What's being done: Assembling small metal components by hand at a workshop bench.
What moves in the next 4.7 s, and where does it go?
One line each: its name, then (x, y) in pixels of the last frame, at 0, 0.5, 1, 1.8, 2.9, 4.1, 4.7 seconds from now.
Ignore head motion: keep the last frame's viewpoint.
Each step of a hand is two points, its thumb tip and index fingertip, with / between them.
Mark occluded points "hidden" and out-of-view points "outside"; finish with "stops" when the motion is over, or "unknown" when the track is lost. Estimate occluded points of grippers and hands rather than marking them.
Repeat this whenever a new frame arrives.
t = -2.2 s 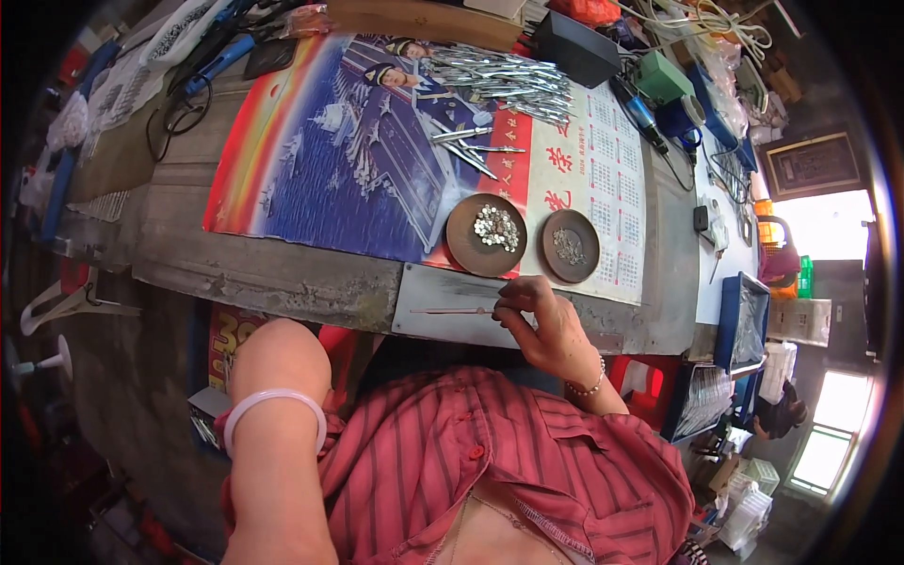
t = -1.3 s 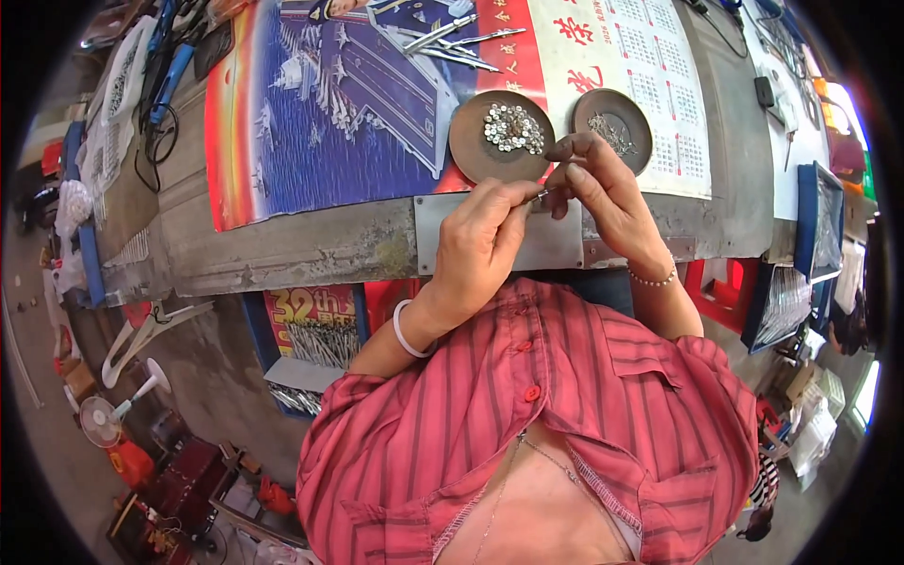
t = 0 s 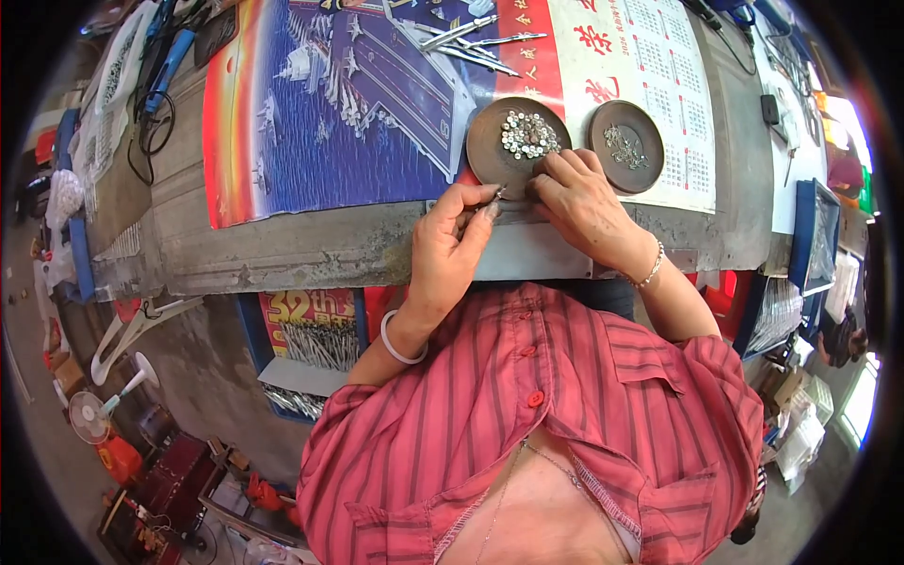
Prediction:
slim metal compass leg: (487, 206) (531, 217) (569, 259) (564, 254) (519, 229) (527, 244) (569, 219)
left hand: (489, 212)/(495, 194) (527, 221)/(538, 194) (560, 274)/(576, 251) (561, 260)/(571, 229) (512, 245)/(508, 211) (513, 246)/(523, 229) (557, 226)/(570, 217)
right hand: (544, 204)/(545, 195) (548, 224)/(557, 207) (582, 258)/(589, 247) (569, 227)/(577, 231) (538, 226)/(551, 174) (629, 189)/(649, 165) (626, 236)/(632, 236)

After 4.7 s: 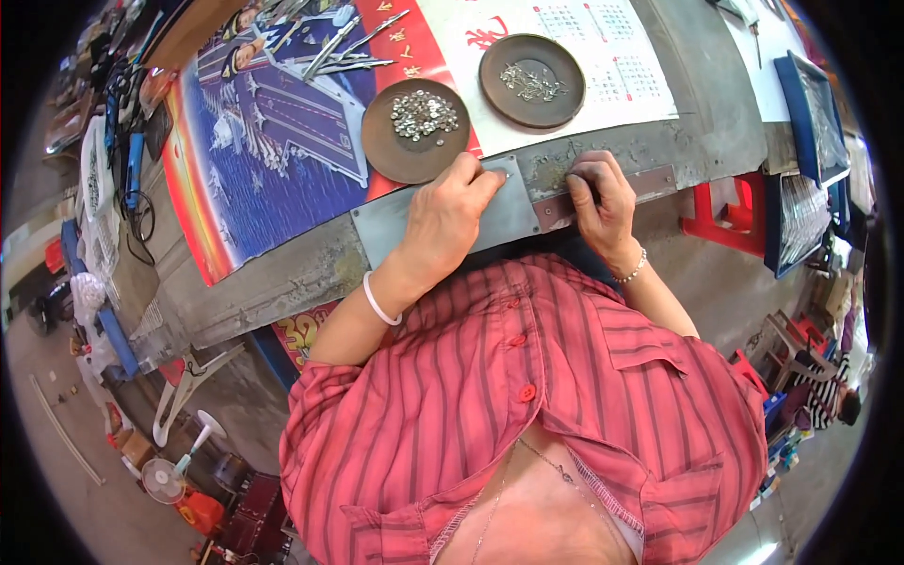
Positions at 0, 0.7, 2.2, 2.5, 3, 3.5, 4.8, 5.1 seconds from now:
slim metal compass leg: (497, 179) (449, 200) (464, 230) (483, 224) (459, 212) (455, 238) (392, 284) hidden
left hand: (487, 191)/(497, 178) (425, 222)/(453, 197) (460, 240)/(455, 208) (474, 244)/(470, 209) (459, 238)/(450, 199) (458, 258)/(443, 213) (398, 297)/(381, 272) (298, 349)/(291, 340)
right hand: (569, 177)/(577, 174) (553, 187)/(564, 183) (454, 216)/(477, 206) (495, 168)/(481, 210) (463, 225)/(471, 215) (455, 226)/(463, 215) (409, 247)/(411, 257) (387, 285)/(395, 275)

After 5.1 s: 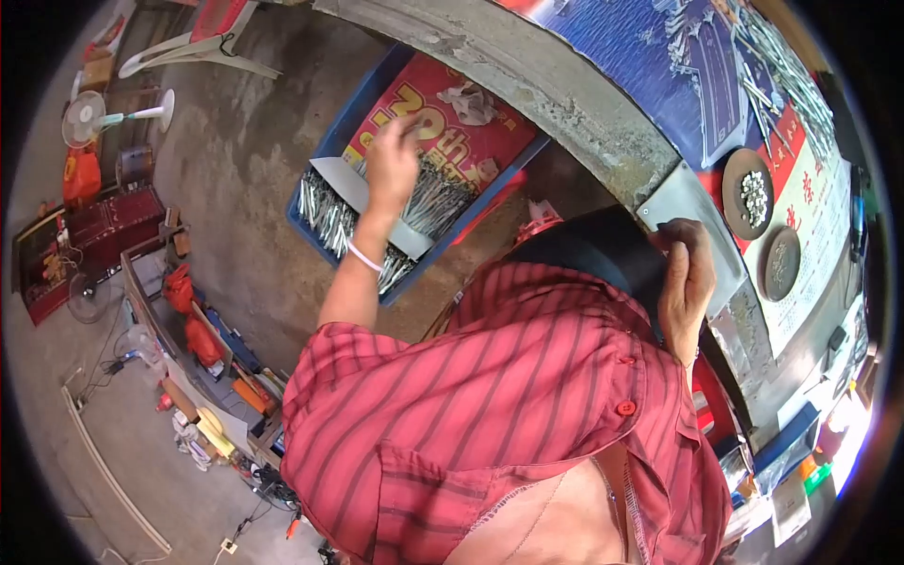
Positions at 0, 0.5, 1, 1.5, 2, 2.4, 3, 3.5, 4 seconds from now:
slim metal compass leg: hidden hidden hidden (763, 80) (744, 151) (695, 248) (724, 262) (736, 271) (737, 280)
left hand: (413, 130)/(416, 116) (459, 93)/(465, 81) (758, 103)/(753, 85) (761, 91)/(756, 81) (765, 163)/(775, 157) (693, 256)/(696, 248) (723, 265)/(723, 260) (739, 273)/(738, 265) (736, 280)/(740, 275)
right hand: (678, 238)/(667, 233) (711, 270)/(711, 270) (735, 316)/(738, 314) (737, 303)/(737, 301) (757, 307)/(762, 302) (771, 272)/(779, 273) (772, 270)/(777, 272) (782, 272)/(786, 271) (781, 281)/(780, 279)

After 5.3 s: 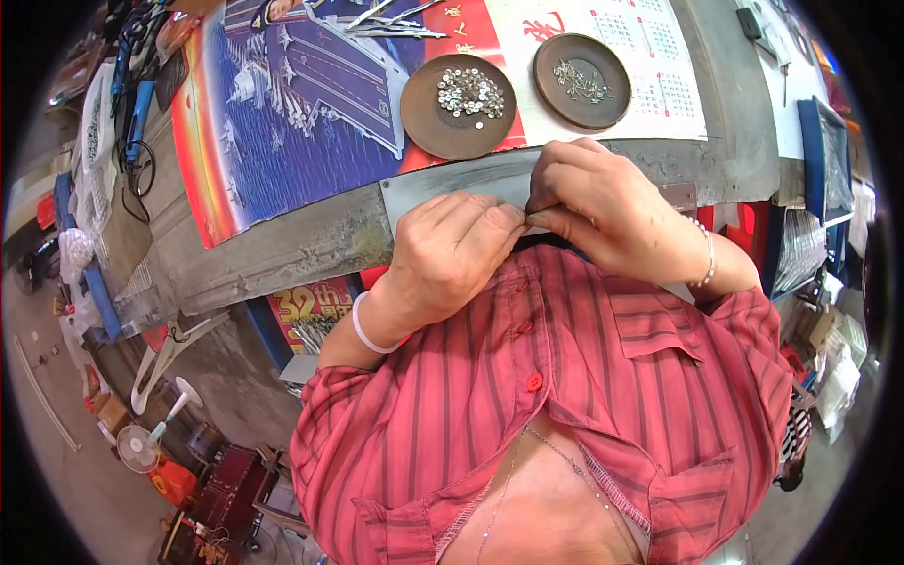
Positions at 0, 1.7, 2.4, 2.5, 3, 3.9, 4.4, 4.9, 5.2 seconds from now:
slim metal compass leg: (523, 222) (488, 196) (496, 180) (501, 184) (522, 207) (514, 213) (509, 206) (442, 179) (444, 175)
left hand: (510, 234)/(514, 214) (478, 216)/(473, 207) (487, 200)/(484, 188) (486, 212)/(489, 191) (495, 232)/(504, 202) (496, 233)/(498, 210) (494, 210)/(494, 197) (444, 192)/(445, 173) (448, 185)/(451, 168)
right hand: (548, 220)/(554, 204) (511, 197)/(515, 189) (516, 188)/(520, 177) (516, 191)/(519, 181) (530, 205)/(536, 207) (530, 207)/(531, 200) (534, 206)/(527, 196) (501, 154)/(489, 124) (506, 161)/(507, 150)

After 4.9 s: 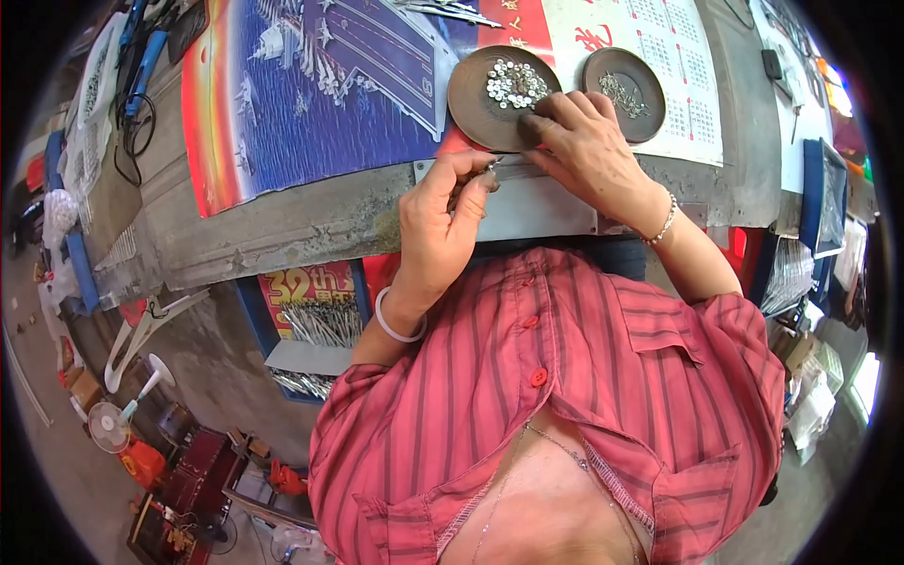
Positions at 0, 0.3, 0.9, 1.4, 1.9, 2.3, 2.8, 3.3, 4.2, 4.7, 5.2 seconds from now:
slim metal compass leg: (486, 168) (487, 165) (532, 167) (541, 183) (534, 183) (550, 207) (539, 192) (547, 202) (523, 197) (560, 170) (520, 175)
left hand: (486, 182)/(489, 162) (491, 175)/(495, 159) (526, 184)/(535, 150) (536, 210)/(542, 172) (517, 205)/(529, 161) (531, 222)/(549, 183) (529, 221)/(535, 182) (536, 227)/(542, 196) (521, 201)/(533, 186) (540, 181)/(554, 172) (498, 187)/(528, 175)
right hand: (539, 152)/(533, 121) (544, 160)/(548, 150) (548, 181)/(555, 165) (553, 186)/(560, 169) (539, 192)/(556, 175) (558, 212)/(569, 184) (534, 193)/(551, 181) (585, 166)/(610, 123) (633, 160)/(639, 156) (626, 175)/(634, 178) (616, 178)/(627, 180)

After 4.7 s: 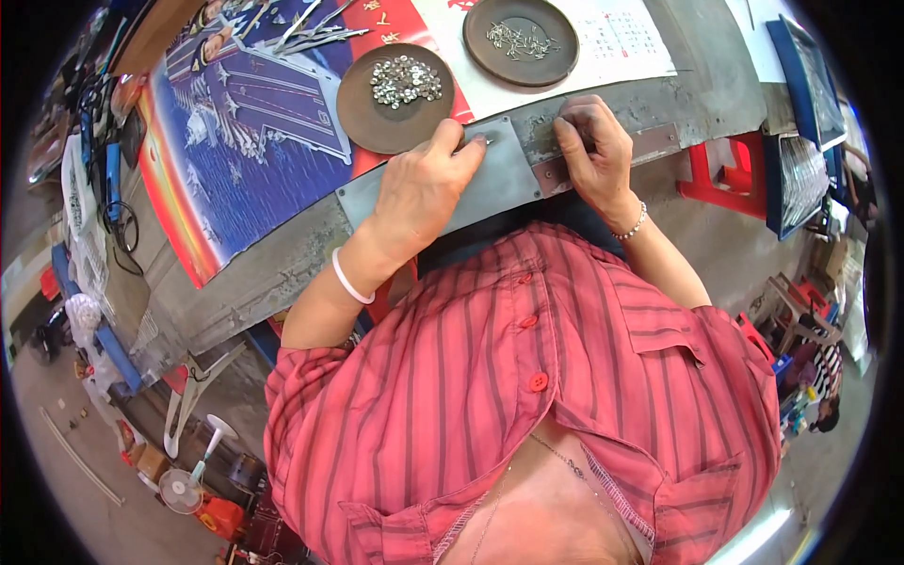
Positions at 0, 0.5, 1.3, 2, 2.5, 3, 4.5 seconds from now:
slim metal compass leg: (482, 143) (439, 164) (455, 190) (440, 208) (431, 193) (442, 194) hidden
left hand: (464, 162)/(476, 148) (422, 184)/(447, 162) (451, 214)/(450, 172) (442, 224)/(424, 187) (434, 226)/(413, 178) (444, 219)/(427, 174) (230, 315)/(226, 305)
right hand: (556, 122)/(568, 121) (547, 129)/(560, 127) (463, 206)/(476, 182) (425, 197)/(451, 183) (442, 219)/(442, 194) (450, 178)/(454, 184) (486, 162)/(488, 155)

